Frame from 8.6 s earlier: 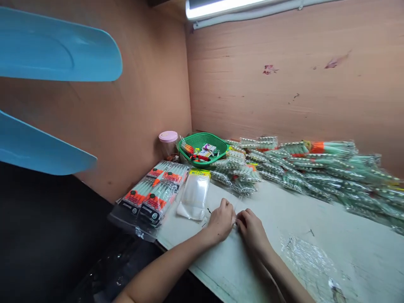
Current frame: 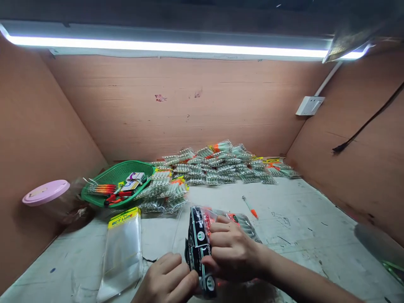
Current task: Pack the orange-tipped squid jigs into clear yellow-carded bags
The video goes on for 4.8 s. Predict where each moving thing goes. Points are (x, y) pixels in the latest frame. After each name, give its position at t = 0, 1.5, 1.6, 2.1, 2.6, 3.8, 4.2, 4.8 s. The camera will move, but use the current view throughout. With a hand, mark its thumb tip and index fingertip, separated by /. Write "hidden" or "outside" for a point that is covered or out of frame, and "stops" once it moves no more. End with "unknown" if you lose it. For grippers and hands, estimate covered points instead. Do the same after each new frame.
large clear plastic bag: (211, 244) (238, 230) (232, 223) (305, 251) (358, 262) stops
black-carded squid jig packet: hidden hidden hidden (249, 214) (249, 214) (272, 211) (262, 221) (248, 209)
black-carded squid jig packet: hidden hidden hidden (215, 287) outside (229, 279) stops
left hand: (198, 277)/(195, 285) (190, 214)/(190, 221) (189, 213)/(189, 220) (177, 218)/(178, 224) outside/(203, 277) (255, 215)/(248, 200) (244, 211)/(242, 214) (241, 213)/(239, 212)
right hand: (206, 261)/(227, 266) (250, 196)/(252, 208) (258, 198)/(261, 210) (324, 217)/(331, 228) (293, 242)/(289, 236) (300, 202)/(301, 206) (270, 207)/(264, 210) unknown

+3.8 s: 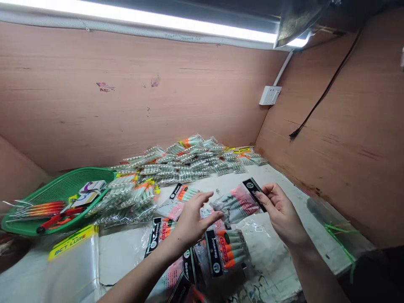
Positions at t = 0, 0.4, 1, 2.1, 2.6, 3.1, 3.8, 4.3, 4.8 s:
black-carded squid jig packet: (239, 202) (231, 213) (219, 203) (221, 180) (216, 170) (232, 165) (211, 187) (234, 178) (215, 187)
black-carded squid jig packet: (178, 199) (178, 199) (178, 199) (178, 199) (178, 199) (182, 193) (192, 176) (188, 181) (201, 198)
left hand: (218, 212)/(213, 197) (208, 210)/(207, 213) (205, 213)/(205, 211) (203, 183)/(202, 183) (210, 189)/(212, 195) unknown
right hand: (258, 191)/(261, 195) (232, 202)/(228, 204) unknown

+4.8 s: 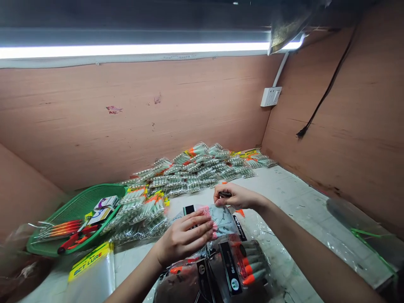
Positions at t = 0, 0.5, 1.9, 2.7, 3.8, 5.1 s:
black-carded squid jig packet: (224, 195) (236, 189) hidden (252, 188) (231, 196) (279, 270)
black-carded squid jig packet: (211, 219) (207, 212) (196, 191) (191, 210) (209, 219) hidden
left hand: (209, 239)/(217, 235) (198, 227)/(203, 225) (191, 184)/(186, 188) (186, 222)/(191, 217) (201, 229)/(202, 231) (233, 251)/(226, 249)
right hand: (214, 204)/(217, 204) (224, 193)/(226, 194) (216, 181)/(220, 182) (250, 179)/(251, 176) (221, 195)/(224, 203) (240, 238)/(235, 231)

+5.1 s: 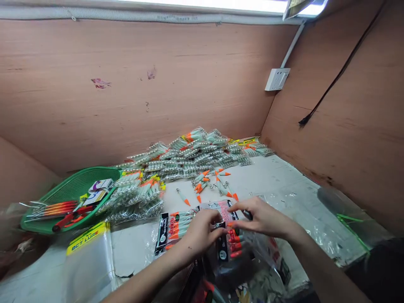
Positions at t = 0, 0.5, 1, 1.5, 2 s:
black-carded squid jig packet: (268, 248) (269, 247) (293, 247) (213, 214) (283, 165)
black-carded squid jig packet: (232, 242) (231, 225) (248, 223) (189, 178) (252, 173)
left hand: (226, 231)/(220, 229) (226, 230)/(226, 224) (252, 249)/(267, 247) (181, 172)/(178, 173) (212, 201)/(207, 193)
right hand: (234, 220)/(230, 213) (243, 223)/(242, 225) (272, 201)/(276, 209) (204, 179)/(206, 184) (267, 159)/(272, 164)

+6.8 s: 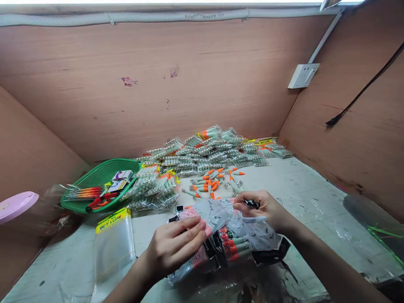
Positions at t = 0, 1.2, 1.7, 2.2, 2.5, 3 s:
black-carded squid jig packet: (271, 248) (252, 224) (264, 233) (279, 244) (284, 247) (255, 256)
black-carded squid jig packet: (252, 229) (245, 211) (256, 201) (295, 222) (292, 244) (252, 253)
black-carded squid jig packet: (205, 219) (206, 189) (196, 167) (264, 201) (256, 221) (242, 240)
black-carded squid jig packet: (193, 263) (193, 263) (193, 263) (186, 260) (197, 213) (208, 210)
left hand: (197, 244)/(209, 233) (201, 188)/(194, 186) (199, 166)/(197, 161) (200, 249)/(203, 242) (187, 201)/(189, 203) (201, 204)/(201, 200)
right hand: (235, 205)/(237, 212) (240, 173)/(237, 183) (236, 175)/(229, 165) (279, 186)/(276, 201) (255, 212)/(268, 222) (223, 214)/(227, 220)

